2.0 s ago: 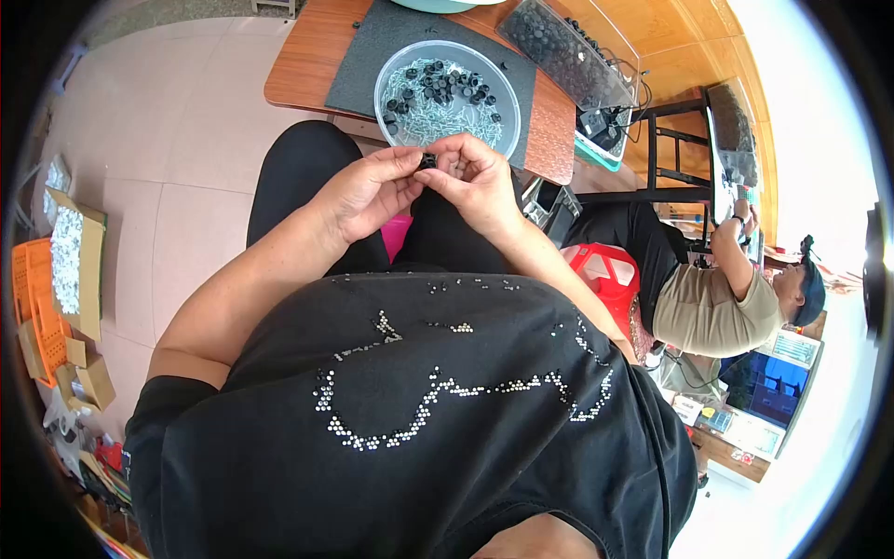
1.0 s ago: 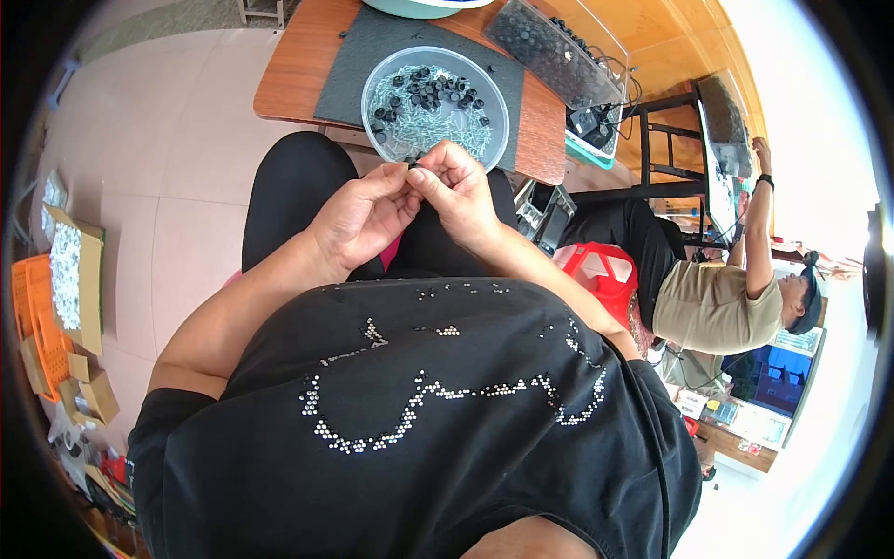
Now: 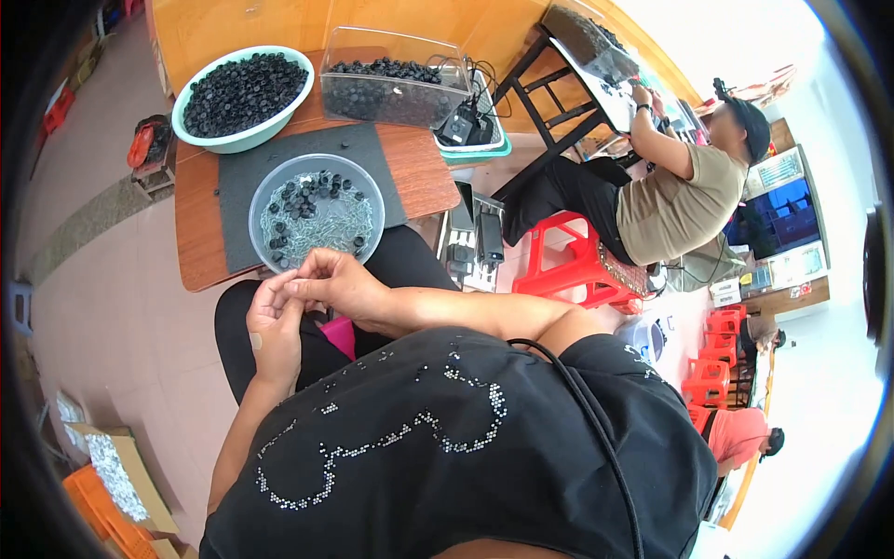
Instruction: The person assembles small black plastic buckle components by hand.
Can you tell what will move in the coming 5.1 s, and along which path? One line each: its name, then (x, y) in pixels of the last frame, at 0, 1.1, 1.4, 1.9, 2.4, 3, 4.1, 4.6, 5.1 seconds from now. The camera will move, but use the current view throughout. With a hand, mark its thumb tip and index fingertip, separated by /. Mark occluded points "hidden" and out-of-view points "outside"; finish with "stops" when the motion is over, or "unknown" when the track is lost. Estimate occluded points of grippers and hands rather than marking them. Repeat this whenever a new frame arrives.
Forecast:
black plastic buckle: hidden (323, 282) (324, 280) (323, 277) (319, 276) (326, 277) hidden (474, 192) hidden
left hand: (304, 286)/(303, 268) (324, 289)/(317, 270) (327, 290)/(322, 269) (322, 290)/(317, 266) (315, 287)/(311, 261) (326, 294)/(319, 270) (307, 288)/(308, 259) (305, 289)/(304, 261) (312, 286)/(321, 277)
right hand: (296, 282)/(305, 278) (328, 292)/(328, 266) (330, 288)/(329, 267) (329, 288)/(327, 263) (322, 291)/(322, 264) (320, 285)/(336, 270) (485, 171)/(480, 161) (455, 197)/(463, 177) (383, 196)/(376, 197)

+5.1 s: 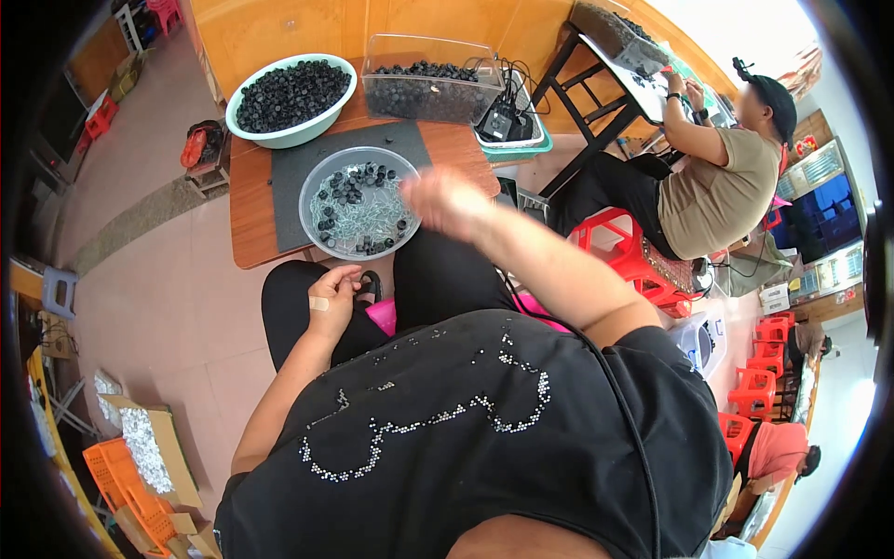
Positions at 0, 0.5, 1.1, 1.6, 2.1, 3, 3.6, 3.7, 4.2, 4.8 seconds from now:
black plastic buckle insert: hidden hidden (366, 227) (358, 222) hidden hidden (372, 227) (376, 228) (378, 232) (384, 217)
small metal spring: hidden hidden hidden hidden hidden (406, 189) (376, 212) (375, 213) (376, 229) hidden
left hand: (351, 272)/(360, 263) (349, 274)/(360, 269) (343, 281)/(352, 276) (349, 215)/(358, 209) (332, 212)/(340, 211) (358, 229)/(353, 226) (375, 232)/(372, 216) (378, 233)/(375, 216) (379, 233)/(376, 214) (364, 234)/(368, 225)
right hand: (413, 184)/(407, 186) (380, 233)/(378, 221) (373, 230)/(380, 223) (368, 225)/(364, 216) (389, 187)/(387, 186) (414, 179)/(413, 180) (384, 208)/(386, 210) (383, 212)/(385, 212) (386, 225)/(387, 220) (386, 235)/(375, 219)

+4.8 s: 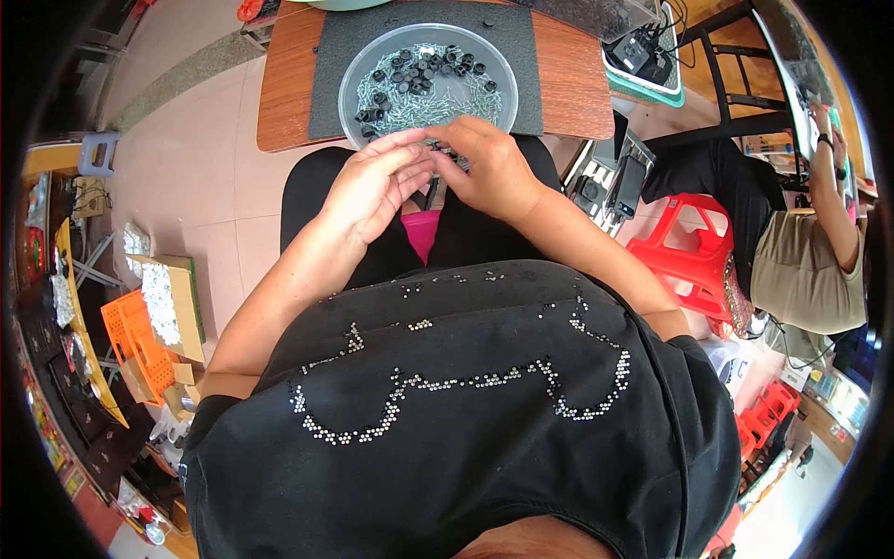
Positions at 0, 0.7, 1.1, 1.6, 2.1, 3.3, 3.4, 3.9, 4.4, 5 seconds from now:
black plastic buckle insert: (450, 130) (464, 112) (449, 118) (450, 122) (449, 121) (440, 145) (441, 142) (442, 145) (444, 155) (444, 161)
round black buckle shell: hidden (383, 91) (429, 108) (435, 113) (439, 117) (436, 142) (440, 137) (441, 142) (442, 152) (443, 158)
left hand: (417, 144)/(429, 129) (393, 100)/(386, 88) (431, 120)/(430, 91) (433, 126)/(440, 97) (436, 128)/(445, 100) (425, 118)/(433, 119) (425, 117)/(433, 119) (433, 124)/(433, 124) (435, 132)/(435, 132) (439, 138)/(437, 139)
right hand: (446, 153)/(436, 130) (466, 116)/(461, 101) (451, 129)/(454, 112) (451, 129)/(458, 114) (450, 128)/(460, 111) (440, 161)/(447, 138) (441, 158)/(449, 137) (441, 160)/(447, 143) (440, 166)/(457, 154) (443, 172)/(459, 158)

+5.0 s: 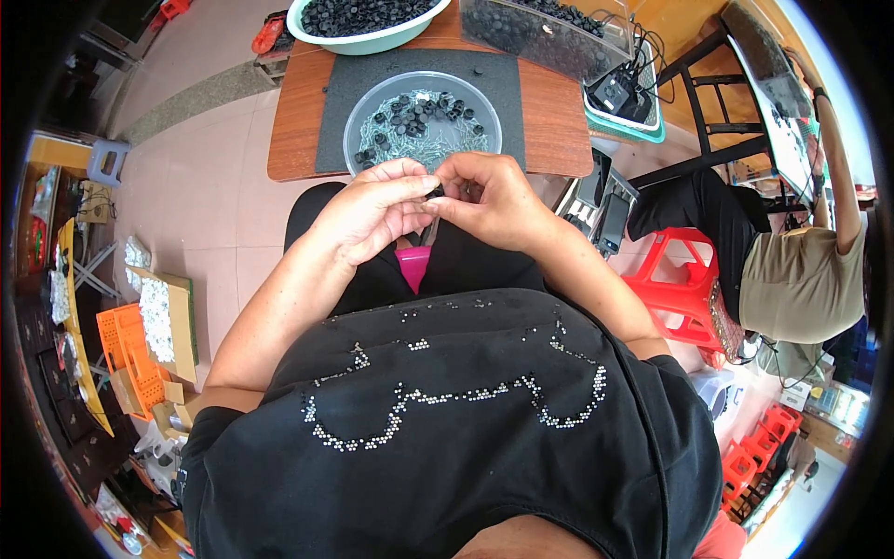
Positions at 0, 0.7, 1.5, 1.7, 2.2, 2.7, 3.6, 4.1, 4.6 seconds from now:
black plastic buckle insert: (434, 193) (441, 192) (455, 155) hidden hidden hidden hidden hidden hidden
round black buckle shell: (433, 190) (439, 190) (455, 154) hidden hidden hidden hidden hidden hidden
left hand: (430, 173)/(428, 173) (431, 173)/(436, 176) (361, 196)/(377, 186) (360, 205)/(374, 197) (370, 208)/(385, 201) (375, 211)/(389, 205) (384, 212)/(398, 206) (384, 202)/(401, 196) (370, 194)/(383, 182)
right hand: (433, 202)/(447, 190) (439, 200)/(450, 189) (450, 169)/(452, 149) (476, 159)/(473, 155) (463, 142)/(468, 139) (468, 171)/(473, 161) (466, 175)/(471, 168) (403, 207)/(403, 199) (455, 134)/(456, 133)

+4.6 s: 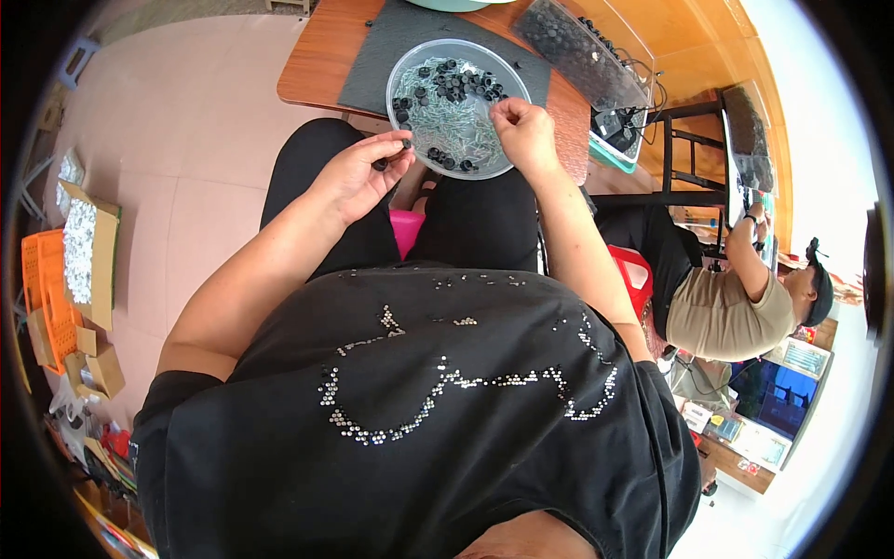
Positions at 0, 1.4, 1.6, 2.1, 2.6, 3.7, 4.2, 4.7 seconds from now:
round black buckle shell: (380, 164) (376, 163) (376, 167) (375, 166) (385, 169) (392, 171) stops
small metal spring: hidden hidden hidden (481, 110) (422, 150) (425, 147) (414, 156) (411, 142)
left hand: (403, 140)/(413, 133) (393, 128)/(408, 134) (395, 133)/(409, 138) (396, 135)/(408, 136) (406, 135)/(421, 137) (409, 138)/(425, 138) (396, 125)/(416, 125) (406, 133)/(431, 134)
right hand: (495, 112)/(494, 111) (472, 124)/(480, 127) (479, 122)/(487, 124) (486, 120)/(489, 110) (442, 148)/(442, 142) (436, 158)/(435, 144) (430, 164)/(433, 154) (426, 166)/(432, 143)

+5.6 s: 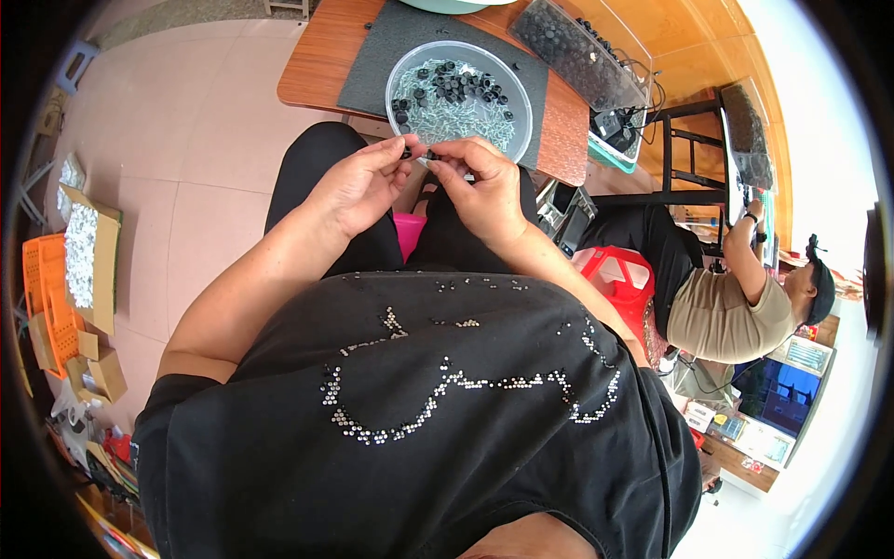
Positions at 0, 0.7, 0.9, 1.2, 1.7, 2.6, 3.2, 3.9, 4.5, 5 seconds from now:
black plastic buckle insert: (430, 155) (432, 153) (433, 157) (431, 158) (429, 159) (430, 175) stops
round black buckle shell: (407, 152) (413, 152) (414, 153) (419, 154) (425, 157) (427, 174) stops
left hand: (402, 137)/(416, 139) (406, 142)/(421, 139) (406, 142)/(420, 138) (410, 143)/(423, 140) (416, 143)/(436, 141) (423, 148)/(440, 166) (426, 154)/(443, 168) (423, 147)/(441, 161) (421, 151)/(445, 162) (421, 155)/(443, 160)
right hand: (436, 164)/(443, 147) (442, 164)/(448, 152) (439, 164)/(445, 153) (432, 165)/(440, 152) (428, 168)/(435, 144) (423, 190)/(430, 167) (423, 187)/(434, 168) stops

